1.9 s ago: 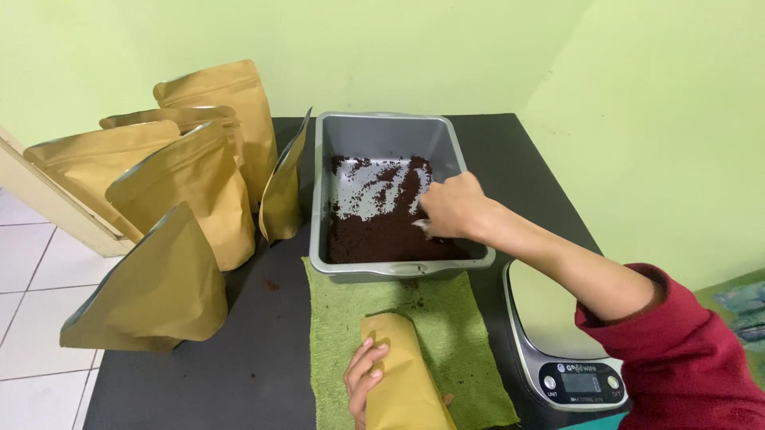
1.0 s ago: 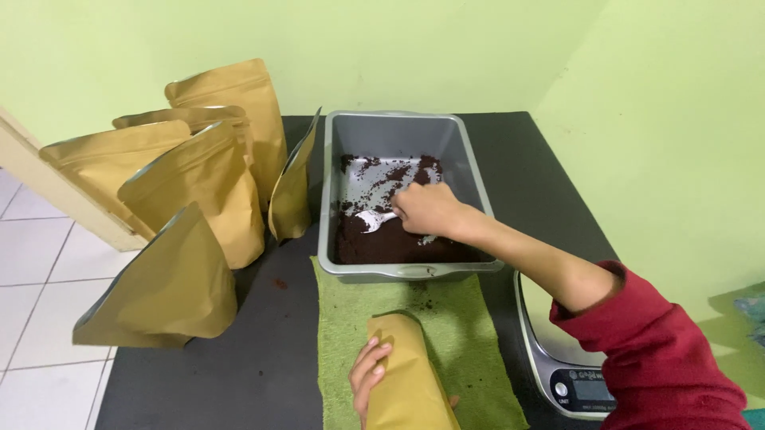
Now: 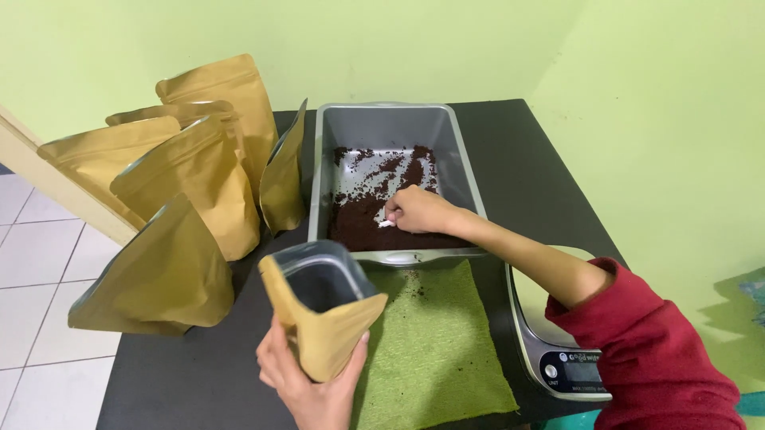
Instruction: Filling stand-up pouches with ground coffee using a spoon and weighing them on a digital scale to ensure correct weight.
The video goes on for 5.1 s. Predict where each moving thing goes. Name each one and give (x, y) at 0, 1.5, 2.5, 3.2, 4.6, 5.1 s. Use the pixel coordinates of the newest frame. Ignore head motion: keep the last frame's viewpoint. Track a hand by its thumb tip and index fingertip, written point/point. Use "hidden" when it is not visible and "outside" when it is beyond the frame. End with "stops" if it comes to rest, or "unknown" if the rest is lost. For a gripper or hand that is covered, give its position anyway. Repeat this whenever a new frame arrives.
white plastic spoon: (387, 223) (423, 243) (375, 218) (421, 214) (427, 182) (435, 231)
kraft paper stand-up pouch: (322, 308) (384, 272) (297, 295) (342, 276) (351, 276) (315, 284)
left hand: (366, 339)/(281, 314) (395, 312)/(341, 274) (348, 316)/(265, 297) (369, 314)/(305, 288) (373, 313)/(310, 286) (356, 315)/(278, 297)
right hand: (399, 216)/(395, 229) (441, 238)/(440, 230) (391, 209)/(393, 217) (444, 202)/(441, 221) (471, 179)/(466, 181) (443, 205)/(448, 216)

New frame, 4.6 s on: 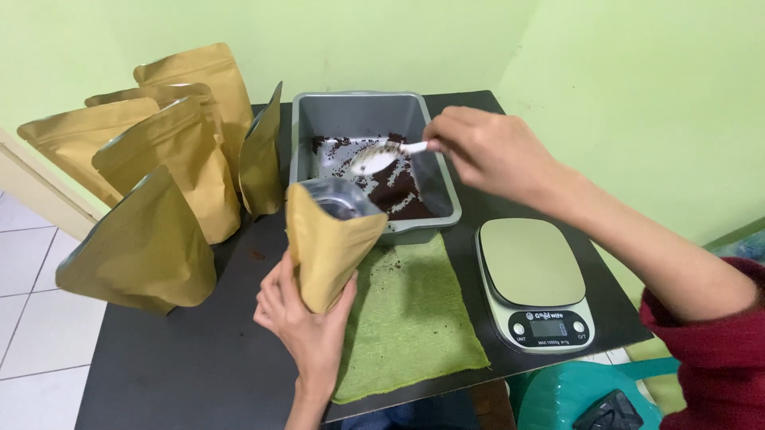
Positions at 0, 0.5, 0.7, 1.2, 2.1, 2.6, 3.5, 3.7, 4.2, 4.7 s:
white plastic spoon: (397, 152) (411, 209) (386, 217) (375, 213) (435, 162) (378, 211) (389, 157) (364, 187) (368, 219) (404, 190)
kraft paper stand-up pouch: (330, 242) (297, 252) (297, 254) (314, 249) (349, 240) (349, 242) (283, 264) (293, 265) (298, 261) (323, 248)
left hand: (353, 277)/(292, 252) (336, 280)/(261, 264) (338, 281)/(262, 266) (346, 280)/(277, 261) (360, 275)/(309, 250) (359, 278)/(307, 250) (331, 282)/(251, 273) (334, 284)/(257, 271) (339, 284)/(262, 270) (346, 281)/(284, 260)
right hand: (436, 146)/(432, 150) (417, 185)/(422, 195) (396, 202)/(398, 214) (384, 203)/(382, 213) (456, 142)/(466, 163) (395, 187)/(390, 203) (420, 154)/(407, 156) (394, 180)/(385, 184) (388, 206)/(380, 221) (416, 180)/(415, 195)

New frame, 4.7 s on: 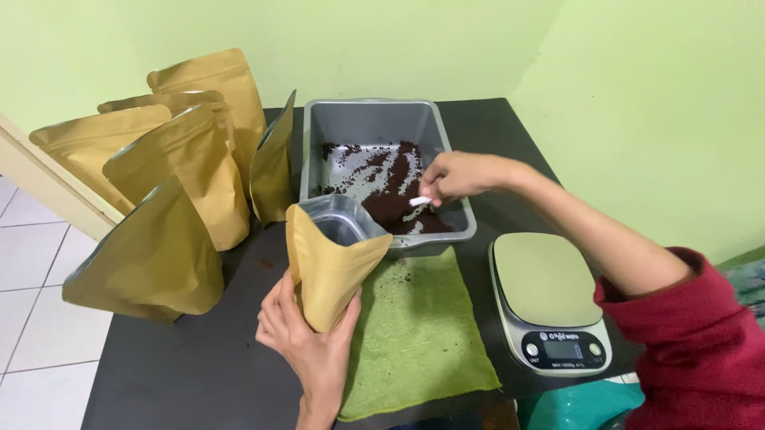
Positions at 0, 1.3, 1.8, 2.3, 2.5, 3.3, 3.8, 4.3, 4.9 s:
white plastic spoon: (416, 202) (380, 225) (413, 154) (415, 192) (386, 211) (399, 198) (467, 171) (394, 228) (410, 161)
kraft paper stand-up pouch: (332, 260) (358, 260) (317, 272) (320, 282) (305, 287) (332, 264) (362, 250) (362, 254) (284, 291)
left hand: (355, 294)/(293, 273) (368, 293)/(311, 266) (355, 297)/(279, 279) (356, 305)/(282, 281) (351, 303)/(272, 285) (353, 294)/(296, 272) (364, 287)/(322, 258) (365, 290)/(321, 262) (351, 300)/(276, 288)
right hand: (428, 192)/(427, 207) (426, 199)/(410, 205) (437, 153)/(434, 152) (435, 175)/(434, 183) (404, 197)/(404, 209) (416, 184)/(407, 198) (488, 151)/(496, 176) (427, 200)/(414, 207) (441, 154)/(432, 162)

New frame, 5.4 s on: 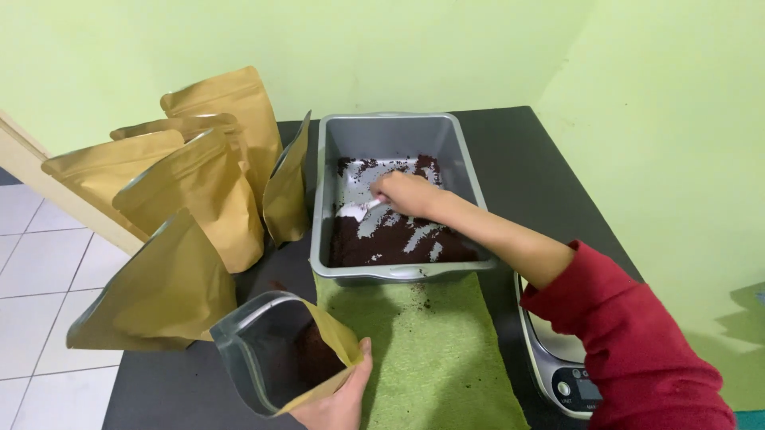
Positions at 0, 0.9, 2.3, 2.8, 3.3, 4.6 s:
white plastic spoon: (365, 207) (430, 222) (461, 231) (473, 255) stops
kraft paper stand-up pouch: (293, 355) (357, 297) (355, 303) (467, 313) (470, 323) (644, 252)
left hand: (345, 342)/(314, 333) (386, 329)/(315, 305) (394, 337)/(313, 310) (522, 367)/(412, 307) (419, 342)/(429, 358) (405, 365)/(409, 365)
right hand: (386, 197)/(387, 206) (453, 209)/(443, 221) (491, 231)/(490, 225) (530, 314)/(501, 299) (507, 346)/(507, 350) (652, 382)/(631, 375)

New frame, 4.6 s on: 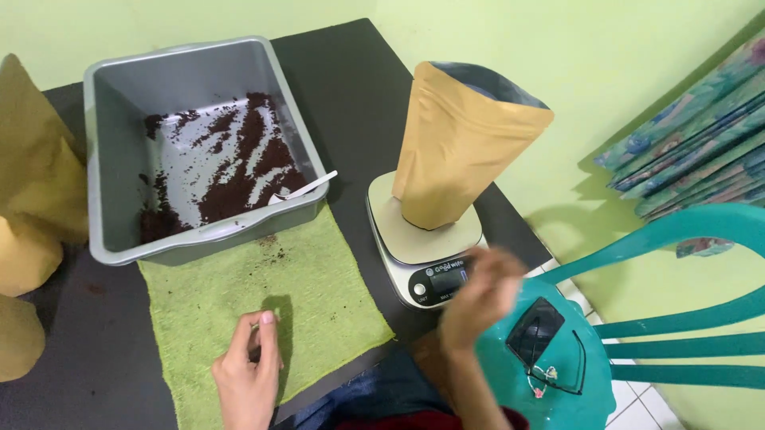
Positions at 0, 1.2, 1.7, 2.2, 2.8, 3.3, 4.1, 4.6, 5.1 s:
white plastic spoon: (299, 192) (299, 192) (299, 192) (299, 192) (299, 192) (288, 193) (247, 128) (267, 204) (217, 214)
kraft paper stand-up pouch: (459, 146) (459, 146) (459, 146) (459, 146) (429, 166) (248, 301) (266, 317) (276, 306) (309, 295)
left hand: (268, 322)/(278, 320) (263, 319)/(271, 334) (262, 314)/(277, 340) (262, 324)/(270, 316) (327, 331)/(249, 262) (274, 320)/(191, 309) (240, 327)/(214, 326) (255, 315)/(201, 298) (289, 313)/(230, 286)
right hand: (484, 261)/(469, 260) (319, 316)/(316, 317) (321, 312)/(313, 311) (482, 204)/(512, 176) (442, 231)/(451, 234) (317, 226)/(259, 216) (264, 126)/(250, 129) (258, 181)/(260, 193) (206, 203)/(232, 203)

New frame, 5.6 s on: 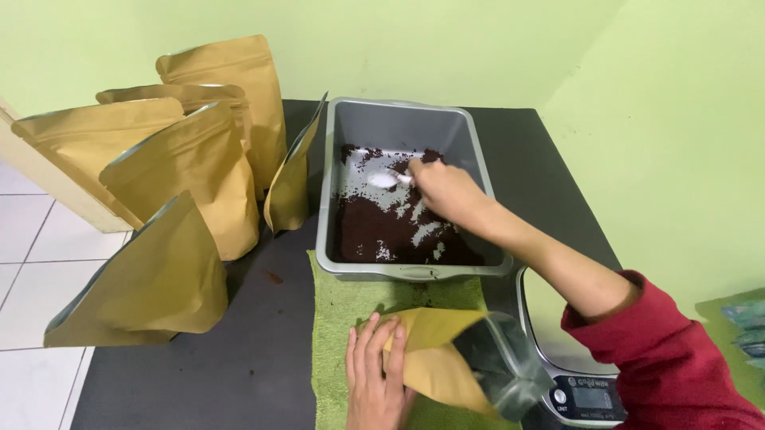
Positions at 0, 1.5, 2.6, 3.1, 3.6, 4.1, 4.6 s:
white plastic spoon: (397, 178) (490, 184) (466, 156) (376, 214) (399, 224) (392, 253) (438, 200)
kraft paper stand-up pouch: (460, 361) (414, 280) (420, 285) (463, 317) (460, 315) (456, 314) (436, 298)
left hand: (414, 362)/(398, 329) (415, 344)/(379, 297) (417, 349)/(379, 301) (427, 372)/(413, 320) (426, 370)/(414, 320) (427, 368)/(412, 320) (427, 363)/(390, 309)
right hand: (429, 189)/(415, 186) (544, 186)/(542, 206) (500, 166)/(496, 176) (391, 201)/(398, 210) (437, 222)/(426, 227) (405, 243)/(401, 260) (485, 192)/(474, 213)

